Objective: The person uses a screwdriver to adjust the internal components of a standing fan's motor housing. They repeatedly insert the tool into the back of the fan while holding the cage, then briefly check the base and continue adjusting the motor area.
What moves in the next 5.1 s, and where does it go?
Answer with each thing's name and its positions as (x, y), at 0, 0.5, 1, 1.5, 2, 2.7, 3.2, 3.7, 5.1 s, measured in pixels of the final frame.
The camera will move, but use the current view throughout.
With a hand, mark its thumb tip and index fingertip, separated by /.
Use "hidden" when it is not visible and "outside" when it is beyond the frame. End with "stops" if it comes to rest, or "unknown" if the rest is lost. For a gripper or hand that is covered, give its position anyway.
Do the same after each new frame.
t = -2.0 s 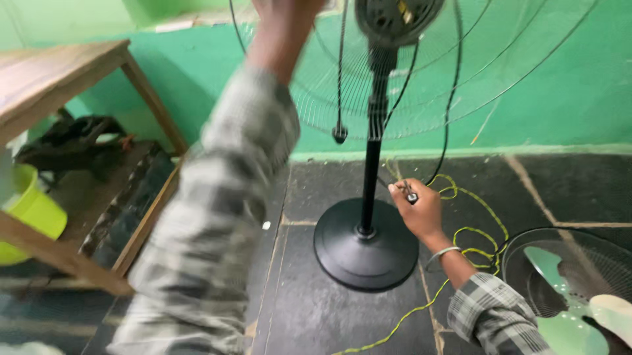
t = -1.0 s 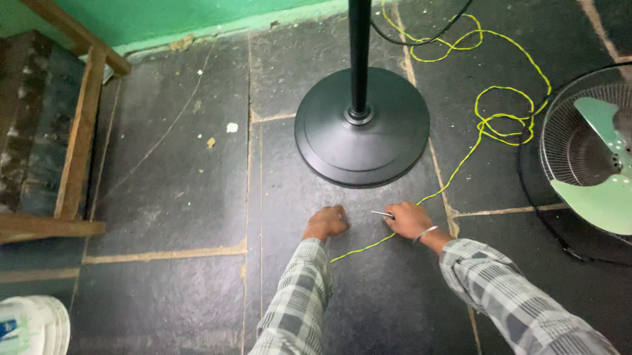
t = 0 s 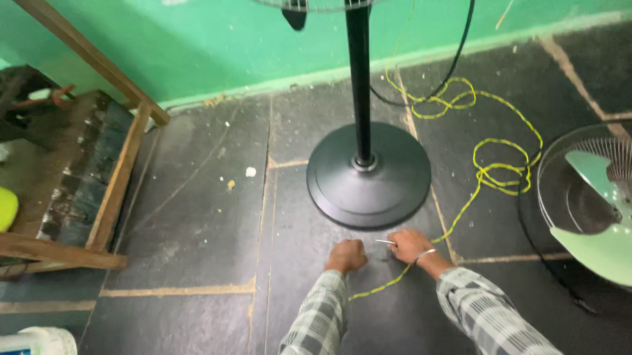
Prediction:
black-handled screwdriver: (391, 243) (385, 209) (387, 156) (397, 135) (442, 48) (513, 128) (517, 111) (481, 54) outside
left hand: (363, 257)/(359, 249) (379, 198)/(383, 195) (380, 157)/(379, 138) (386, 130)/(375, 79) (253, 90)/(284, 1) unknown
right hand: (390, 246)/(393, 244) (380, 215)/(384, 202) (381, 177)/(384, 146) (389, 149)/(392, 133) (428, 65)/(414, 49) (517, 150)/(480, 114) (508, 130)/(483, 102) (494, 72)/(486, 57) outside

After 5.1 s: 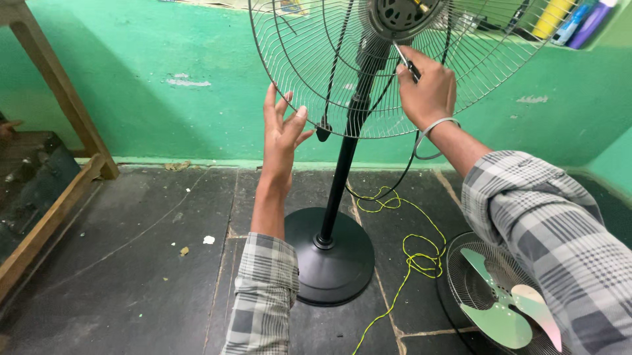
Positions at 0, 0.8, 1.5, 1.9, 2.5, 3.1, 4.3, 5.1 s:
black-handled screwdriver: (409, 65) (412, 62) (409, 53) (410, 50) (416, 58) (416, 57) (418, 65) (418, 53)
right hand: (401, 67)/(404, 46) (404, 64)/(405, 44) (406, 49)/(409, 69) (406, 52)/(409, 71) (404, 62)/(427, 69) (416, 48)/(416, 72) (418, 46)/(410, 65) (408, 51)/(426, 59)

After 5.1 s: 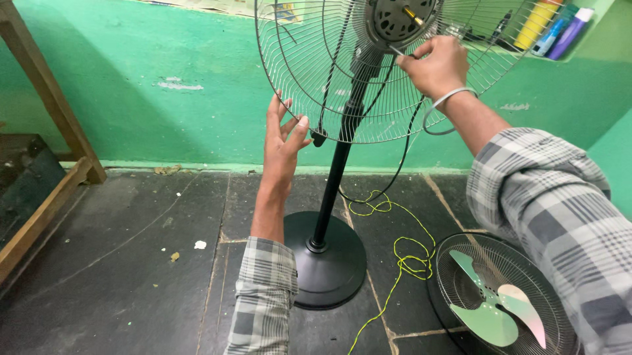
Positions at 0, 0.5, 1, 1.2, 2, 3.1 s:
right hand: (400, 57)/(417, 65) (397, 59)/(419, 79) (401, 61)/(423, 78) (407, 56)/(418, 75) (405, 56)/(418, 77) (400, 64)/(422, 79)

